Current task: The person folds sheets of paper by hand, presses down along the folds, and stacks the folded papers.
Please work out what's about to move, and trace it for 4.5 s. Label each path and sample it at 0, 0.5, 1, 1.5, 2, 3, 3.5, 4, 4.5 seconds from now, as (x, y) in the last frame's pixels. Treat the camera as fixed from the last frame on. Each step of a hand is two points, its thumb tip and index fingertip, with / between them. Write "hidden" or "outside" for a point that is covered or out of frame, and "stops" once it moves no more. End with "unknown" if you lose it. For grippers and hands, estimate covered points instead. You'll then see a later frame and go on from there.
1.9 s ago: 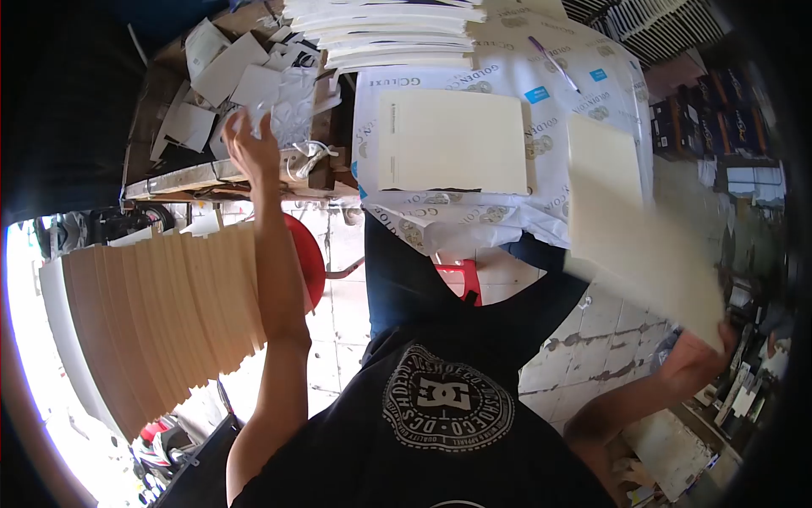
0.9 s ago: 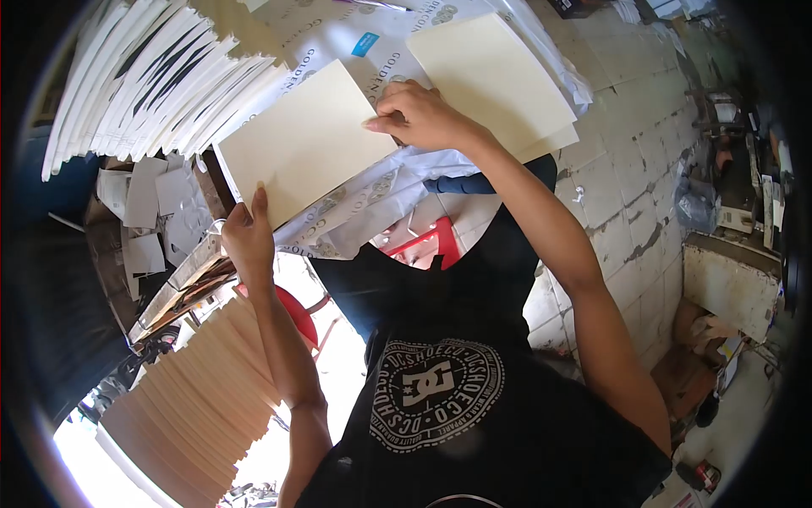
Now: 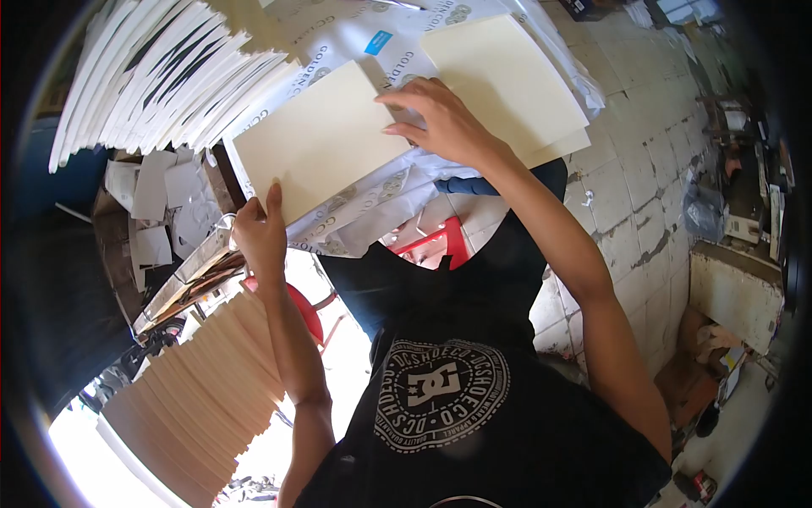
cream paper sheet: (322, 140) (312, 145) (310, 148) (307, 149) (308, 150) (219, 152) hidden hidden hidden
cream paper sheet: (510, 81) (510, 81) (510, 81) (510, 81) (510, 81) (510, 81) (503, 88) (532, 265) (400, 275)
block of cream printed pages: hidden hidden hidden hidden hidden (264, 139) (327, 136) (308, 142) (308, 142)
left hand: (277, 184)/(275, 208) (275, 185)/(270, 222) (280, 227)/(258, 215) (283, 227)/(276, 228) (283, 227)/(275, 225) (251, 256)/(232, 232) (268, 185)/(243, 169) (452, 291)/(424, 253) (465, 271)/(440, 231)
right hand: (389, 131)/(393, 116) (393, 164)/(384, 133) (391, 163)/(383, 131) (391, 163)/(382, 130) (394, 165)/(383, 129) (252, 162)/(242, 121) (520, 104)/(571, 81) (592, 227)/(591, 206) (468, 250)/(465, 240)

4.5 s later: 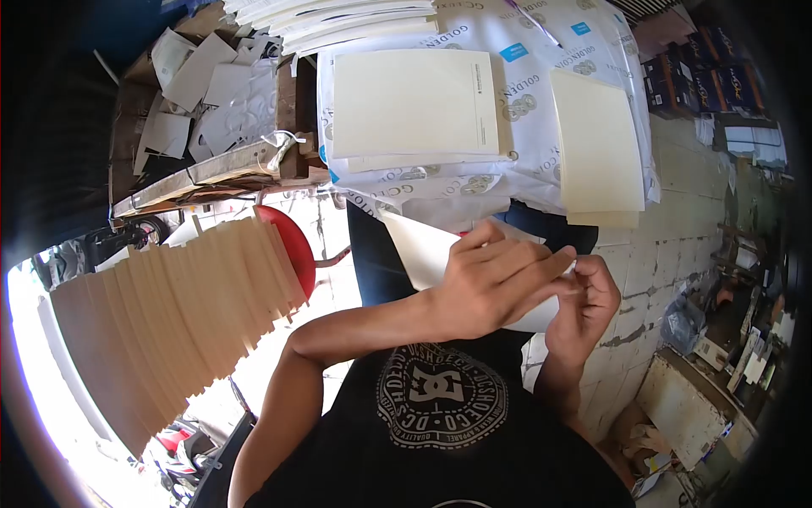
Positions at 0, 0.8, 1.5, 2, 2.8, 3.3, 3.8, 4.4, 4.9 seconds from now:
cream paper sheet: (457, 269) (700, 163) (427, 95) (425, 96) (425, 96) (417, 97) (415, 103) (407, 106) hidden
left hand: (556, 291)/(567, 250) (236, 127)/(200, 131) (337, 164)/(328, 152) (333, 162)/(328, 156) (333, 144)/(336, 174) (337, 145)/(342, 167) (336, 144)/(341, 166) (335, 149)/(334, 181) unknown
right hand: (562, 274)/(562, 265) (733, 275)/(742, 247) (485, 123)/(485, 118) (481, 120)/(481, 116) (481, 119)/(482, 116) (482, 124)/(495, 133) (470, 127)/(491, 103) (441, 175)/(471, 112) unknown

